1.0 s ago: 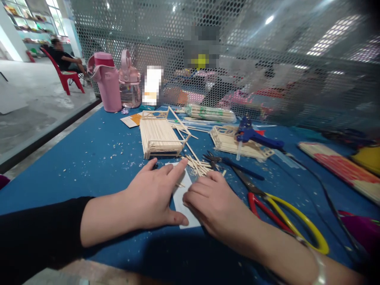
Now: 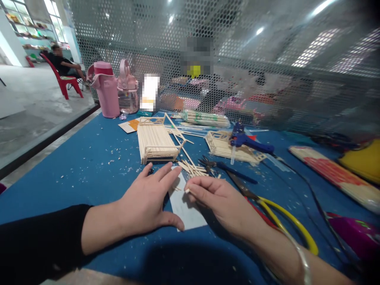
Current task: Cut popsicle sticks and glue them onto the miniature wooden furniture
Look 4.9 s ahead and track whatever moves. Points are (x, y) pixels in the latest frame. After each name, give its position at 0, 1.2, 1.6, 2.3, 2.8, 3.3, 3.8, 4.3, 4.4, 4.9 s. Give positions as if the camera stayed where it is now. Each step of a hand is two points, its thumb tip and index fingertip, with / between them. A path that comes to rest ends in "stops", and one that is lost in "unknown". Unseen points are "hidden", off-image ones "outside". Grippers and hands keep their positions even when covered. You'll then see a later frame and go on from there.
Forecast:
miniature wooden stick bed: (157, 141) (157, 141) (157, 141) (153, 139) (151, 139) (151, 140) (152, 139) (152, 139) (152, 140) (171, 145)
short wooden stick piece: (187, 191) (181, 202) (169, 179) (153, 148) (151, 147) (151, 148) (151, 147) (154, 147) (164, 138) (177, 147)
left hand: (188, 229)/(182, 170) (186, 241)/(176, 241) (190, 262)/(186, 247) (152, 157)/(151, 149) (152, 149)/(154, 149) (152, 150)/(155, 150) (153, 149)/(155, 150) (154, 147)/(156, 150) (155, 147)/(156, 149) (170, 140)/(171, 147)
right hand: (184, 184)/(187, 198) (185, 197)/(183, 204) (175, 201)/(178, 211) (155, 147)/(154, 149) (152, 148)/(156, 152) (153, 148)/(157, 153) (154, 148)/(157, 153) (156, 147)/(158, 149) (164, 137)/(165, 139) (179, 148)/(178, 147)

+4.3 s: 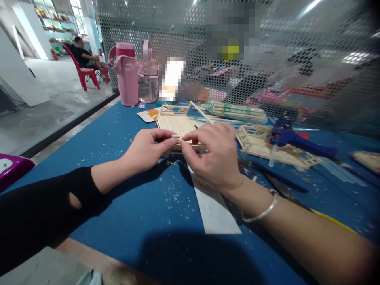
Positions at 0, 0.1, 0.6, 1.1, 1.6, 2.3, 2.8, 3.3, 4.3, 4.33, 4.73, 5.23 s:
miniature wooden stick bed: (178, 129) (178, 130) (206, 136) (202, 141) (202, 141) (202, 143) (204, 147) (200, 145) (180, 128) stops
short wooden stick piece: (180, 139) (196, 128) (219, 138) (207, 142) (205, 142) (201, 141) (209, 143) (204, 141) (234, 128) (232, 128) (227, 163) (225, 176)
left hand: (180, 139)/(180, 142) (181, 138)/(181, 141) (209, 129)/(206, 139) (211, 142)/(212, 146) (206, 149)/(214, 141) (208, 147)/(213, 138) (206, 141)/(206, 144) (207, 143)/(208, 146) (173, 148)/(171, 125) (174, 144)/(169, 120) (243, 158)/(224, 182) (236, 174)/(220, 187)
right hand: (183, 138)/(184, 141) (197, 127)/(196, 130) (222, 139)/(220, 138) (213, 144)/(207, 146) (213, 142)/(209, 148) (210, 140)/(205, 145) (219, 146)/(210, 144) (212, 145)/(206, 148) (239, 129)/(234, 134) (238, 130)/(233, 136) (238, 160)/(227, 160) unknown

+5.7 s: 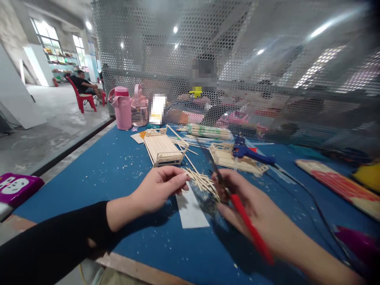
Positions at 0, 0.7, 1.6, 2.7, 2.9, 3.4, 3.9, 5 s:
scissors with red and yellow handles: (227, 190) (201, 194) (206, 198) (205, 196) (205, 197) (206, 200) (208, 202) (207, 203)
left hand: (196, 176)/(189, 182) (190, 182)/(197, 189) (191, 186)/(202, 191) (184, 183)/(193, 190) (180, 184)/(192, 193) (184, 188)/(195, 196) (188, 190)/(197, 195) (192, 191)/(201, 198)
right hand: (214, 197)/(212, 183) (185, 212)/(188, 181) (190, 223)/(188, 185) (187, 222)/(189, 183) (186, 227)/(188, 182) (192, 225)/(188, 186) (198, 247)/(186, 188) (190, 238)/(188, 190)

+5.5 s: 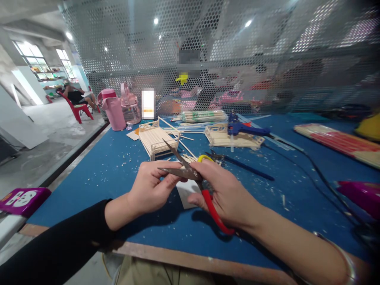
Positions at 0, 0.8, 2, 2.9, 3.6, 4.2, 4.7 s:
left hand: (182, 172)/(193, 176) (177, 169)/(184, 175) (179, 168)/(186, 177) (176, 168)/(183, 178) (173, 169)/(185, 174) (181, 171)/(189, 177) (182, 174)/(188, 181)
right hand: (188, 200)/(187, 174) (184, 193)/(186, 174) (180, 200)/(183, 165) (184, 193)/(186, 173) (181, 204)/(184, 167) (184, 208)/(183, 167) (184, 211)/(183, 165)

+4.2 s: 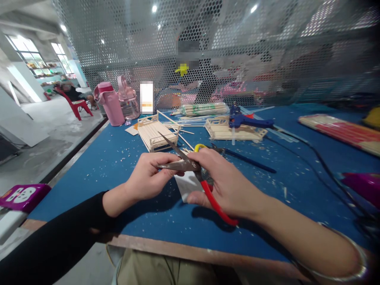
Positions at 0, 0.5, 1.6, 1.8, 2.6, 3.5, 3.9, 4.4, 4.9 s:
scissors with red and yellow handles: (199, 170) (199, 171) (217, 157) (220, 156) (204, 167) (200, 169) (200, 170) stops
left hand: (180, 165)/(188, 171) (181, 168)/(187, 174) (199, 170)/(187, 184) (202, 172)/(191, 186) (188, 161)/(187, 171) (188, 162)/(183, 171) (189, 162)/(184, 169) (186, 161)/(184, 166) (186, 161)/(189, 168)
right hand: (183, 201)/(182, 161) (183, 204)/(183, 159) (193, 167)/(196, 151) (193, 168)/(197, 152) (185, 183)/(187, 159) (182, 199)/(182, 161) (184, 200)/(182, 163) (186, 190)/(184, 167) (185, 189)/(182, 168)

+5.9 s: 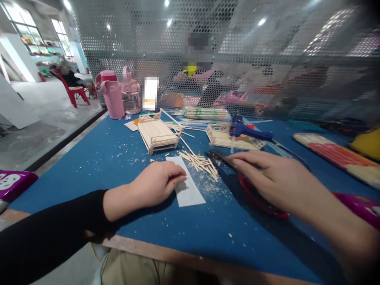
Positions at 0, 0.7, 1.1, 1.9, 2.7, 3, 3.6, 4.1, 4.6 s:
miniature wooden stick bed: (159, 133) (159, 133) (159, 133) (159, 133) (159, 133) (159, 133) (159, 133) (160, 137) (162, 145)
short wooden stick piece: hidden hidden (185, 179) hidden hidden hidden hidden (173, 134) (162, 138)
left hand: (185, 177)/(185, 184) (183, 179)/(182, 186) (183, 176)/(185, 183) (196, 224)/(187, 225) (199, 236)/(187, 227) (198, 236)/(187, 228) (175, 166)/(181, 153) (167, 147)/(163, 147) (167, 147)/(171, 144)
right hand: (229, 161)/(223, 164) (187, 180)/(185, 189) (187, 178)/(184, 173) (194, 185)/(200, 196) (199, 189)/(206, 203) (199, 188)/(206, 205) (181, 154)/(182, 159) (177, 132)/(176, 135) (167, 138)/(166, 138)

